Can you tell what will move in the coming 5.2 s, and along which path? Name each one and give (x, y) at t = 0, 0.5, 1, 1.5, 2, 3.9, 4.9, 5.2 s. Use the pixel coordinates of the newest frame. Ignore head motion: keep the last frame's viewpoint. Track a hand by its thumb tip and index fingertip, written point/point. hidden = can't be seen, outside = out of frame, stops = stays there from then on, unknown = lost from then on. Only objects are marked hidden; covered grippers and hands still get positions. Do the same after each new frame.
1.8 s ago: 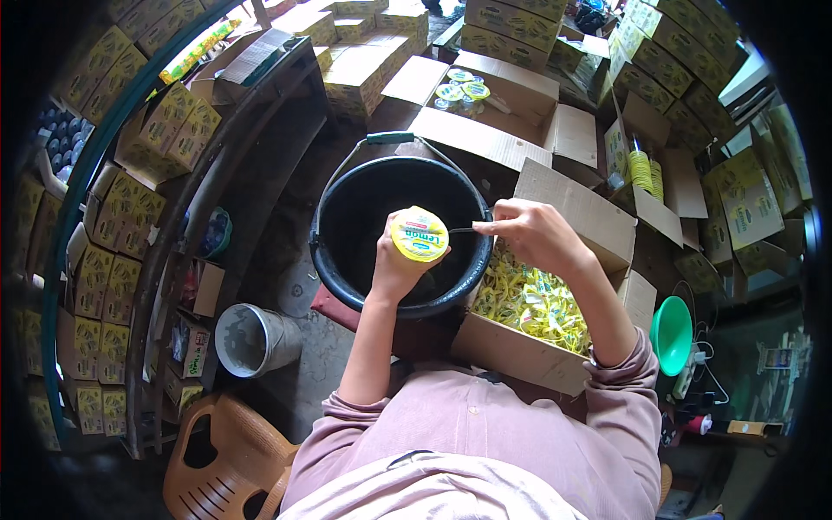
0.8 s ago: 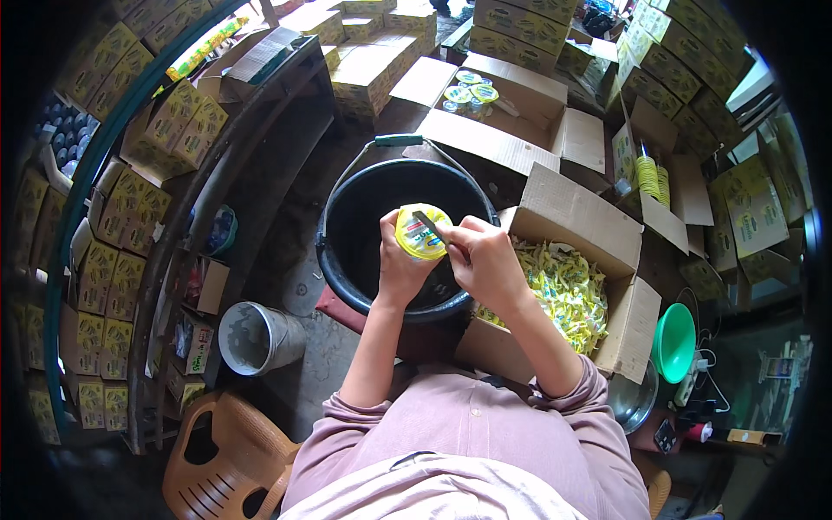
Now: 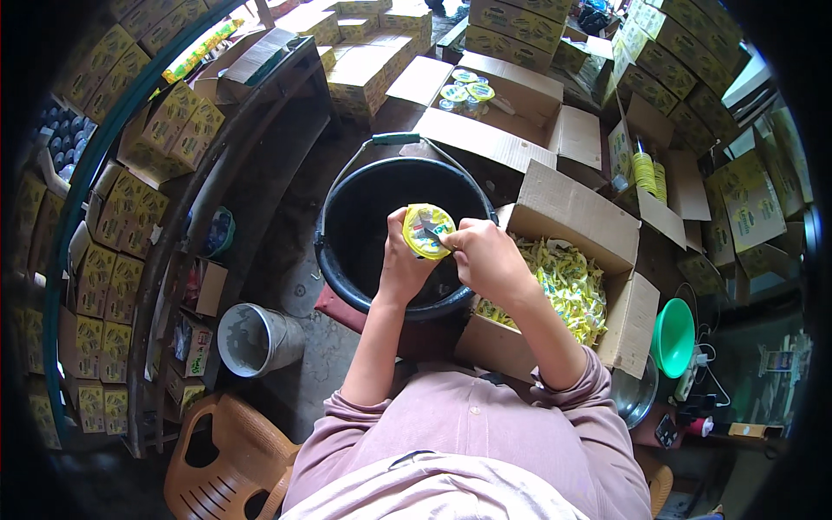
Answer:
clear plastic cup with yellow rim: (428, 234) (421, 241) (398, 257) (362, 239) (344, 217) (356, 248) (367, 240) (373, 233)
small metal cutter blade: (434, 235) (496, 259) (593, 351) (606, 368) (609, 371) hidden (635, 388) (638, 387)
yellow printed film lid: (429, 230) (429, 232) (425, 245) (385, 241) (361, 224) (373, 251) (379, 240) (382, 232)
left hand: (450, 248)/(413, 212) (437, 252)/(411, 216) (415, 262)/(414, 228) (371, 258)/(375, 218) (347, 246)/(338, 214) (360, 272)/(349, 235) (377, 258)/(361, 229) (382, 260)/(362, 235)
right hand: (463, 253)/(446, 239) (512, 284)/(508, 255) (587, 369)/(601, 351) (600, 386)/(613, 371) (602, 390)/(615, 375) unknown

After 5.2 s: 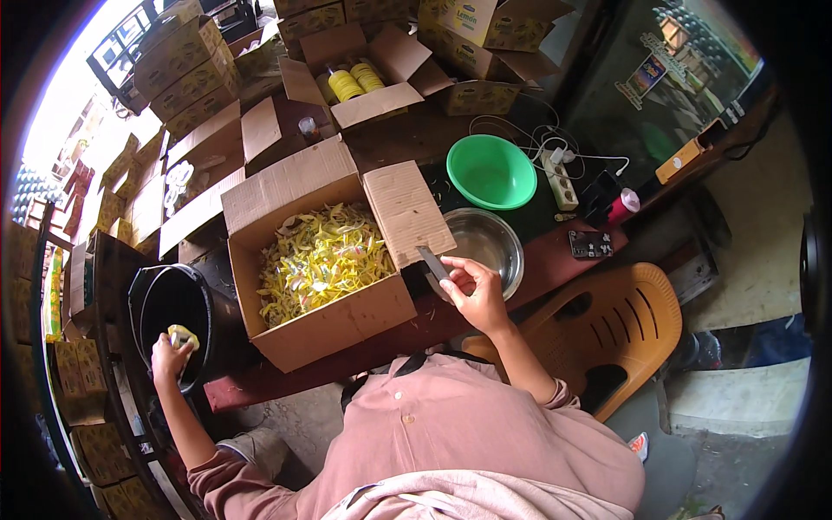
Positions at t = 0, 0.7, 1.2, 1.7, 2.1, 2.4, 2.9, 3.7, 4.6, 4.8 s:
clear plastic cup with yellow rim: (179, 343) (191, 360) (197, 364) (183, 354) (191, 299) (267, 260) (273, 258) (290, 256) (282, 252) (291, 250)
small metal cutter blade: (434, 265) (425, 252) (405, 249) (395, 239) (371, 239) (327, 230) (289, 236) (280, 249) (283, 236) (280, 243)
yellow printed film lid: (183, 337) (195, 352) (200, 353) (187, 344) (180, 279) (267, 253) (275, 253) (291, 252) (283, 244) (292, 247)
left hand: (195, 354)/(179, 349) (199, 359)/(178, 360) (199, 358)/(180, 356) (192, 361)/(181, 356) (192, 294)/(183, 286) (289, 274)/(259, 244) (296, 269)/(259, 238) (306, 286)/(294, 246) (308, 270)/(268, 232) (314, 269)/(274, 231)
right hand: (446, 281)/(444, 261) (438, 269)/(434, 248) (411, 269)/(410, 251) (399, 262)/(403, 240) (377, 259)/(378, 238) (340, 234)/(331, 224) (321, 233)/(305, 227) (310, 242)/(274, 225) (322, 228)/(285, 203) (314, 233)/(277, 214)

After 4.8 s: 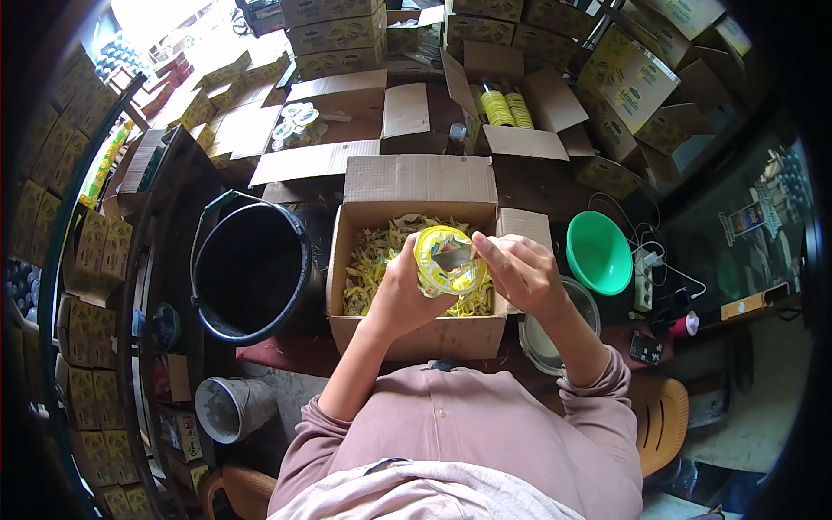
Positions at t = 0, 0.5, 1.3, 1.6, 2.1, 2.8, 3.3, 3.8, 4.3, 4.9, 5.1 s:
clear plastic cup with yellow rim: (445, 263) (436, 276) (437, 280) (444, 257) (450, 278) (450, 294) (441, 269) (443, 274) (449, 274) stops
small metal cutter blade: (455, 257) (452, 265) (454, 258) (458, 247) (467, 264) (471, 264) (453, 250) (460, 255) (462, 258) (484, 223) (495, 226)
yellow printed film lid: (447, 260) (440, 265) (451, 257) (462, 245) (479, 255) (474, 244) (473, 239) (472, 240) (475, 238) (501, 233) (470, 238)
left hand: (459, 291)/(436, 236) (450, 303)/(454, 262) (435, 299)/(456, 255) (442, 282)/(449, 240) (455, 305)/(463, 267) (435, 303)/(478, 297) (439, 280)/(448, 243) (450, 300)/(453, 250) (444, 306)/(461, 294) (440, 316)/(477, 291) (447, 319)/(475, 280)
right hand: (486, 262)/(475, 232) (476, 268)/(469, 239) (478, 264)/(481, 252) (486, 257)/(490, 251) (491, 264)/(499, 261) (478, 266)/(474, 248) (479, 254)/(475, 241) (479, 255)/(472, 241) (478, 258)/(474, 246) (500, 236)/(501, 212) (502, 281)/(484, 238)

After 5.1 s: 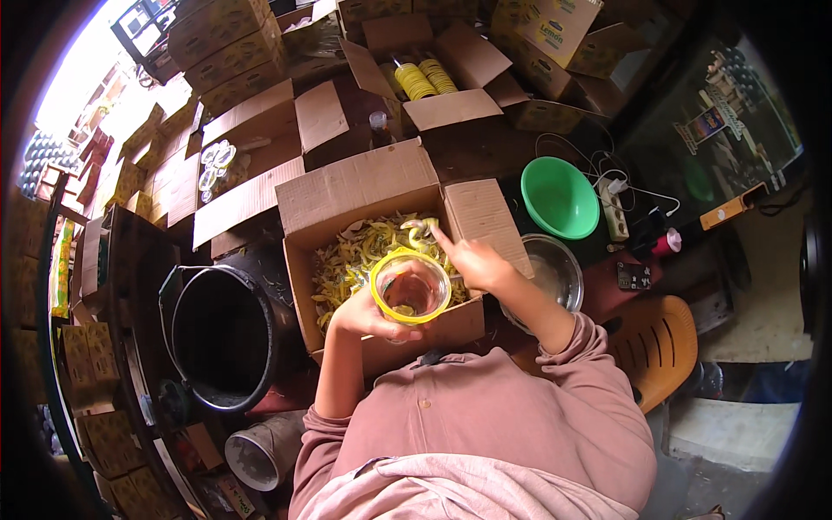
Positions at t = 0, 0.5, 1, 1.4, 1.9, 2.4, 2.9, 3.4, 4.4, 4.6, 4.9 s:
clear plastic cup with yellow rim: (410, 290) (395, 273) (404, 258) (397, 264) (399, 255) (400, 260) (400, 264) (401, 264) (401, 269) (397, 267) (408, 270)
small metal cutter blade: (437, 223) (468, 224) (455, 239) (454, 240) (443, 253) (437, 249) (437, 236) (444, 247) (435, 238) (437, 249) (445, 239)
left hand: (415, 339)/(433, 288) (431, 290)/(395, 238) (426, 288)/(381, 237) (438, 286)/(384, 234) (434, 275)/(382, 232) (432, 272)/(385, 246) (441, 279)/(381, 251) (435, 277)/(384, 248) (437, 284)/(381, 254) (436, 283)/(379, 256) (445, 288)/(390, 258)
right hand: (465, 264)/(434, 227) (463, 248)/(467, 234) (454, 263)/(462, 239) (452, 262)/(460, 245) (442, 272)/(454, 257) (433, 270)/(446, 260) (438, 258)/(446, 246) (445, 265)/(450, 257) (440, 259)/(444, 248) (443, 265)/(446, 256) (448, 261)/(452, 248)

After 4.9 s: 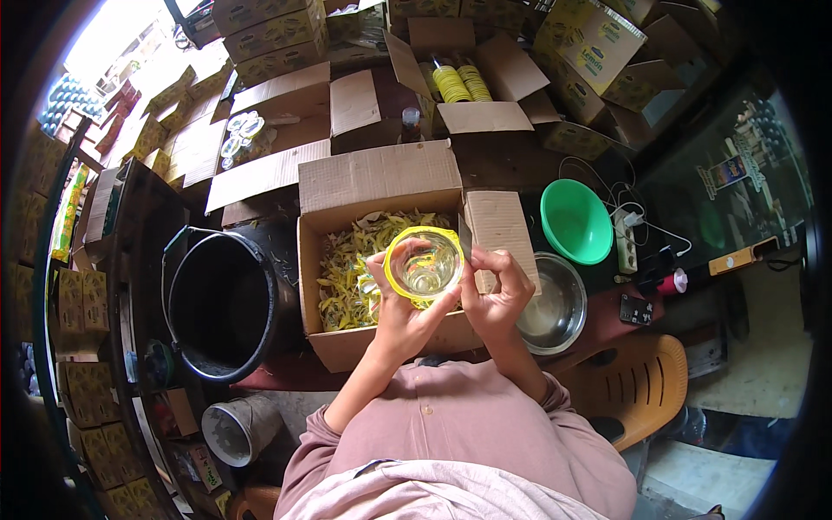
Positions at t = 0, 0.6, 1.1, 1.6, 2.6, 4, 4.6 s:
small metal cutter blade: (465, 240) (465, 247) (463, 247) (461, 247) (456, 247) (467, 255) (467, 261)
left hand: (457, 289)/(408, 250) (450, 289)/(407, 243) (451, 297)/(409, 248) (451, 315)/(421, 250) (451, 304)/(413, 243) stops
right hand: (465, 263)/(471, 250) (466, 266)/(472, 253) (469, 263)/(473, 252) (465, 263)/(468, 250) (461, 264)/(467, 253) (461, 278)/(471, 267) (466, 282)/(476, 274)

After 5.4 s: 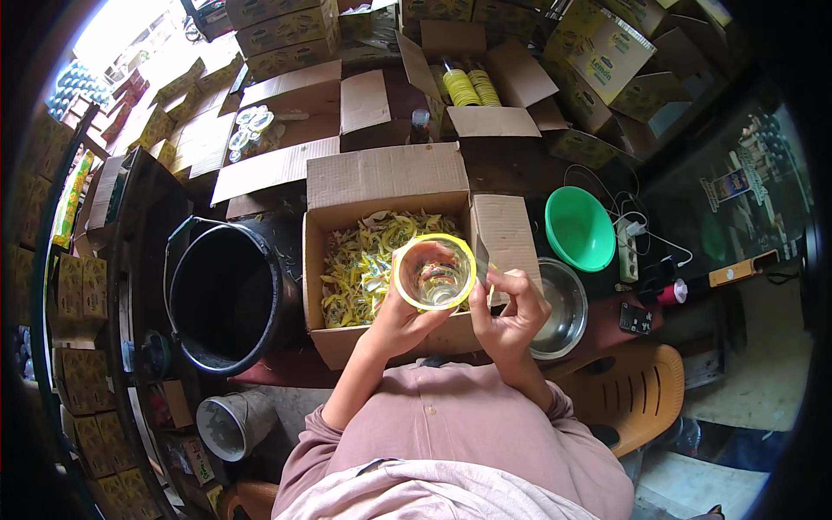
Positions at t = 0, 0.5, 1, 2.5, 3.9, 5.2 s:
clear plastic cup with yellow rim: (435, 273) (436, 280) (435, 285) (426, 278) (438, 293) (438, 276)
left hand: (453, 306)/(435, 247) (451, 315)/(437, 255) (445, 319)/(438, 259) (450, 318)/(428, 244) (463, 334)/(447, 260) (458, 316)/(443, 251)

